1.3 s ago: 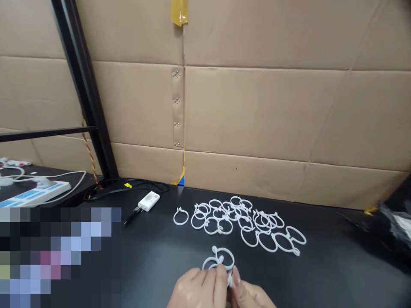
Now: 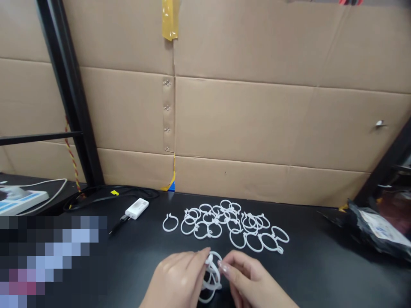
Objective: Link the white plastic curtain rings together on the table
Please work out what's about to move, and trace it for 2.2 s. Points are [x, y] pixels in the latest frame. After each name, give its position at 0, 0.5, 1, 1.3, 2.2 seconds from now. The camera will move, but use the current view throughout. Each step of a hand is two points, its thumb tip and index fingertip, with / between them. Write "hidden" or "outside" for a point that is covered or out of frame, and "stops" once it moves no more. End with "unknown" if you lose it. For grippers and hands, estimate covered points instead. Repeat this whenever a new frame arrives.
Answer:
white plastic curtain ring: [254, 242] [254, 242] [254, 242] [254, 242] [256, 253]
left hand: [202, 264]/[212, 255] [194, 260]/[210, 248] [187, 267]/[209, 239] [198, 261]/[209, 231] [206, 263]/[218, 241]
right hand: [218, 262]/[221, 277] [252, 226]/[261, 227] [253, 223]/[256, 220] [256, 221]/[260, 222] [247, 227]/[254, 237]

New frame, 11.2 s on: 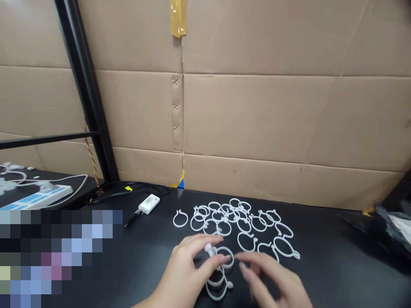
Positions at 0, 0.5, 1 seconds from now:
left hand: [223, 257]/[224, 242] [216, 259]/[222, 233] [215, 262]/[225, 231]

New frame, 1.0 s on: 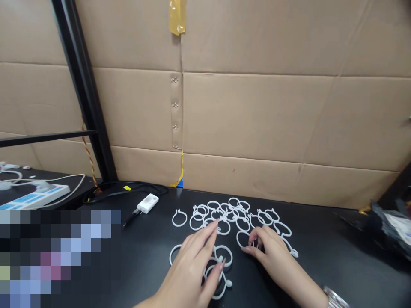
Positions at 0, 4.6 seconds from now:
left hand: [214, 261]/[224, 230] [227, 279]/[231, 265]
right hand: [247, 246]/[251, 246] [251, 253]/[240, 251]

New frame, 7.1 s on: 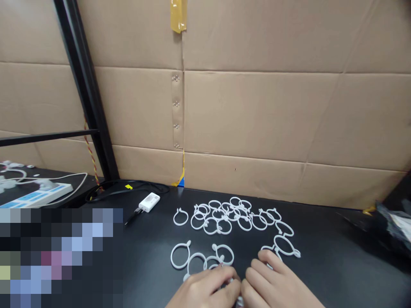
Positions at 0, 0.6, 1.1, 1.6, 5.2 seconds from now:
linked bunch of white curtain rings: [215, 264] [220, 266] [224, 268] [220, 268] [219, 267]

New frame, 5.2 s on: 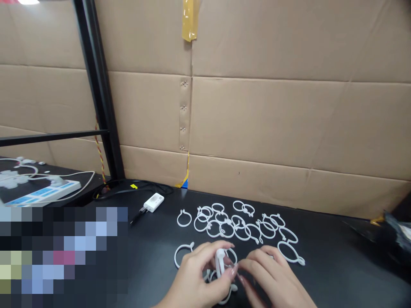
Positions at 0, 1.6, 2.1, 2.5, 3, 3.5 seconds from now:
linked bunch of white curtain rings: [222, 269] [226, 282] [223, 260] [230, 281] [223, 278] [223, 278]
white plastic curtain ring: [253, 232] [253, 232] [253, 232] [253, 232] [253, 232] [248, 239]
left hand: [228, 266]/[232, 243] [242, 295]/[245, 269] [237, 291]/[248, 282] [237, 276]/[245, 262] [224, 256]/[225, 238] [224, 255]/[227, 234]

